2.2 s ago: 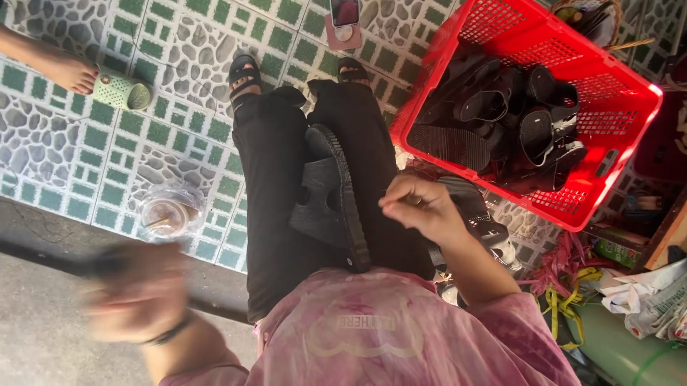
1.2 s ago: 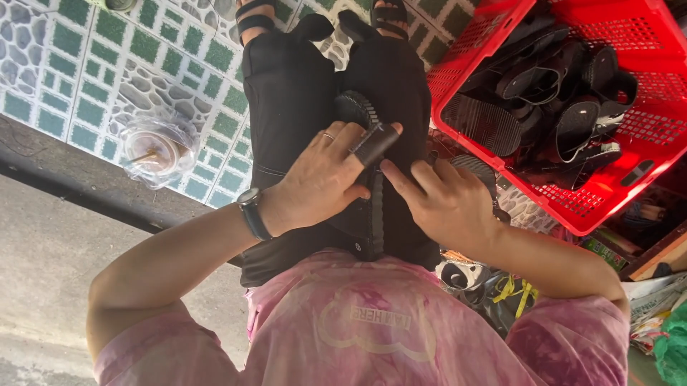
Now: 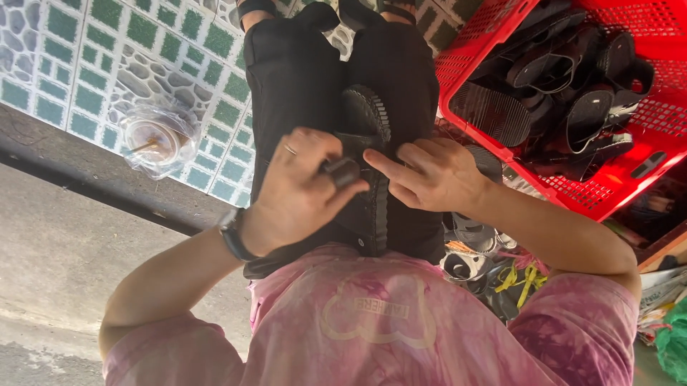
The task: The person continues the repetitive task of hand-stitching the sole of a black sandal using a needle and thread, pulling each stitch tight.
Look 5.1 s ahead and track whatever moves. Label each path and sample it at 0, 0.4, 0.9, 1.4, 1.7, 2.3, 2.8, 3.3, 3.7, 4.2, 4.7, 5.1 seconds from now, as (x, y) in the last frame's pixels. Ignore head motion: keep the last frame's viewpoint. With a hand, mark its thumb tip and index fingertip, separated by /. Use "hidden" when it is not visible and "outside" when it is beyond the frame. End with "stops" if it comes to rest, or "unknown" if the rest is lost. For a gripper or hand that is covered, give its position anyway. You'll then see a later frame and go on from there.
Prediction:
black slide sandal: (365, 172) (357, 165) (355, 169) (362, 172) (364, 173) (377, 183) (388, 187) (388, 187) (388, 187) (388, 187) (392, 179) (390, 170)
stitching awl needle: hidden hidden (381, 170) (402, 179) (415, 185) (411, 189) (409, 197) (407, 204) (411, 194) (419, 185) (410, 153) (405, 155)
thin sewing thread: hidden (280, 181) (277, 171) (289, 152) (289, 154) (299, 166) (307, 177) (321, 192) (331, 204) (336, 233) (318, 206) (304, 186)
left hand: (368, 181)/(343, 176) (364, 204)/(368, 200) (352, 187)/(349, 160) (382, 169)/(389, 146) (372, 188)/(361, 153) (352, 194)/(341, 177) (253, 146)/(235, 134) (371, 221)/(380, 234) (323, 125)/(344, 142) (318, 267)/(326, 257) (384, 178)/(378, 111) (395, 178)/(414, 105)
right hand: (403, 165)/(362, 152) (402, 163)/(361, 147) (390, 168)/(378, 159) (446, 172)/(409, 160) (394, 200)/(394, 181) (389, 193)/(389, 194) (592, 135)/(589, 109) (403, 179)/(390, 161) (405, 175)/(394, 161) (407, 191)/(425, 163) (440, 154)/(414, 147) (442, 157)/(411, 147)

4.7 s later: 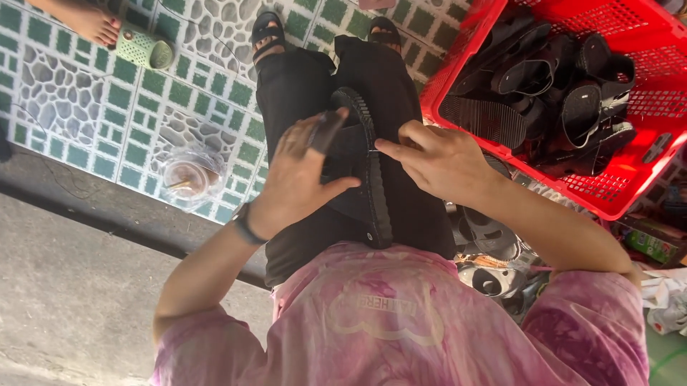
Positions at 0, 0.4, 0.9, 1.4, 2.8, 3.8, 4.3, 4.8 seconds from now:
black slide sandal: (360, 169) (360, 166) (355, 168) (348, 164) (356, 153) (386, 142) (376, 152) (371, 157)
stitching awl needle: (377, 151) (373, 154) hidden hidden (382, 178) (406, 128) (448, 161) (573, 161)
thin sewing thread: (300, 199) (289, 186) (276, 170) hidden (358, 183) hidden hidden hidden
left hand: (359, 176)/(338, 115) (372, 177)/(370, 109) (364, 181)/(351, 121) (351, 188)/(334, 195) (345, 185)/(334, 129) (379, 125)/(414, 73) (375, 133)/(405, 80) (375, 122)/(409, 73)
right hand: (402, 149)/(379, 145) (405, 151)/(378, 147) (381, 144)/(360, 145) (373, 149)/(365, 147) (386, 183)/(378, 182) (414, 125)/(408, 113) (426, 168)/(425, 166) (547, 147)/(561, 135)

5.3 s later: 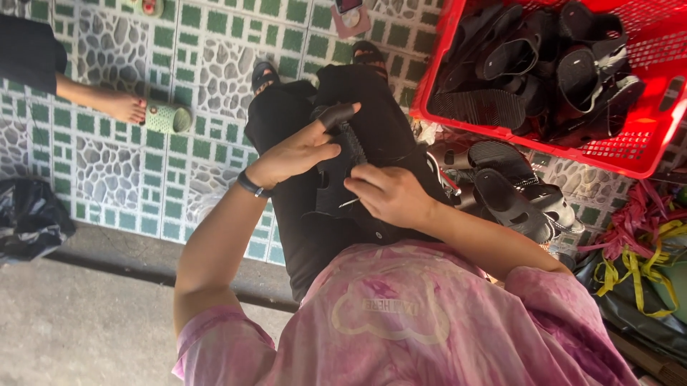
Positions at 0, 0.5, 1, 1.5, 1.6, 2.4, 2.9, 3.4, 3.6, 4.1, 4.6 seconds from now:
stitching awl needle: (350, 203) (359, 207) (408, 176) (382, 193) (382, 193) (356, 188) (343, 168) hidden hidden hidden hidden
thin sewing thread: (313, 214) (327, 225) (284, 146) (306, 160) (284, 147) (301, 159) hidden hidden hidden hidden hidden
left hand: (337, 149)/(360, 108) (341, 153)/(359, 118) (177, 125)/(170, 119) (293, 153)/(271, 161) (245, 131)/(235, 133) (267, 129)/(299, 138) (327, 181)/(301, 140) (348, 178)/(326, 139) (347, 181)/(327, 139) (309, 166)/(312, 166) (327, 172)/(326, 166)
right hand: (357, 181)/(349, 184) (368, 195)/(355, 198) (389, 168)/(378, 160) (385, 167)/(364, 162) (389, 162)/(360, 161) (347, 168)/(323, 157) (370, 162)/(340, 158) (370, 170)/(343, 164) (358, 177)/(343, 169) (365, 188)/(350, 172) (364, 189)/(359, 178)

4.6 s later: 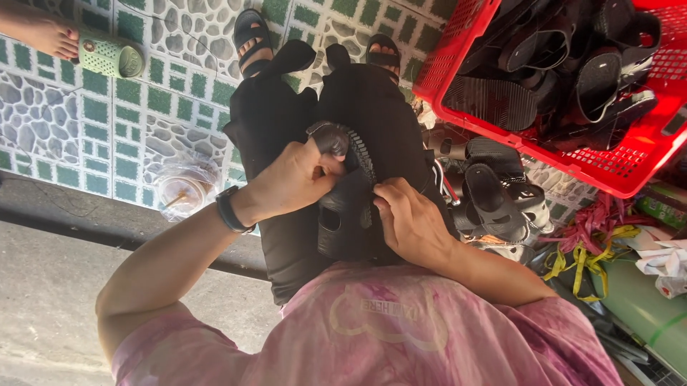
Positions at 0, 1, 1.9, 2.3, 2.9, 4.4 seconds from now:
black slide sandal: (348, 200) (347, 188) (346, 192) (345, 184) (346, 186) (349, 175)
stitching awl needle: hidden (379, 180) hidden hidden hidden (442, 192)
left hand: (336, 171)/(336, 166) (285, 168)/(270, 123) (348, 199)/(337, 147) (308, 164)/(294, 173) (332, 147)/(338, 151) (307, 151)/(322, 146)
right hand: (380, 200)/(377, 188) (405, 185)/(381, 174) (377, 187)/(374, 178) (378, 184)/(377, 178) (380, 187)/(378, 168) (408, 196)/(411, 199)

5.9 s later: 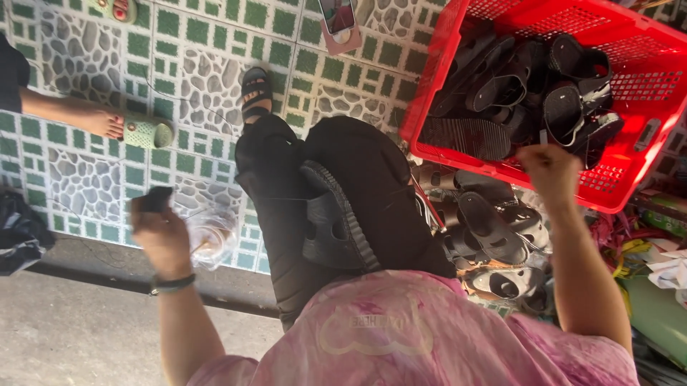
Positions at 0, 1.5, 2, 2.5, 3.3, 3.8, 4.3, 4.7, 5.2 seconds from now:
black slide sandal: (335, 220) (343, 224) stops
stitching awl needle: (543, 155) (367, 218) (385, 199) stops
left hand: (169, 202)/(170, 187) (287, 162)/(311, 180) (276, 160)/(305, 172) (291, 167)/(303, 195) (284, 172)/(304, 194) stops
right hand: (521, 155)/(518, 152) (360, 204)/(342, 191) (361, 202)/(348, 188) (361, 204)/(349, 192) stops

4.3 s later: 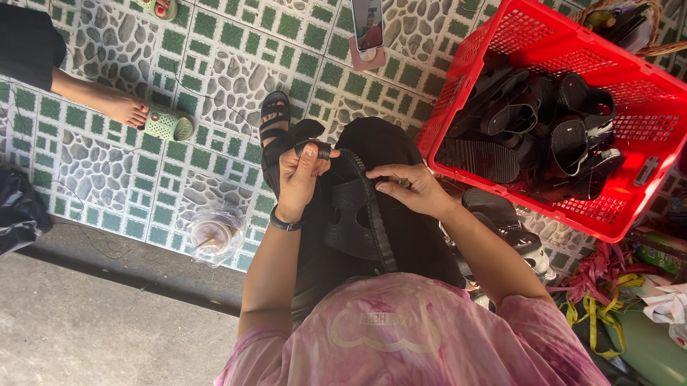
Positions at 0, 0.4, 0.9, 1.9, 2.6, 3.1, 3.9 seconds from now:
left hand: (311, 144)/(324, 170) (311, 145)/(324, 170) (312, 147)/(326, 170) (310, 147)/(328, 167) (306, 148)/(328, 164) (304, 150)/(330, 162) (302, 149)/(331, 157)

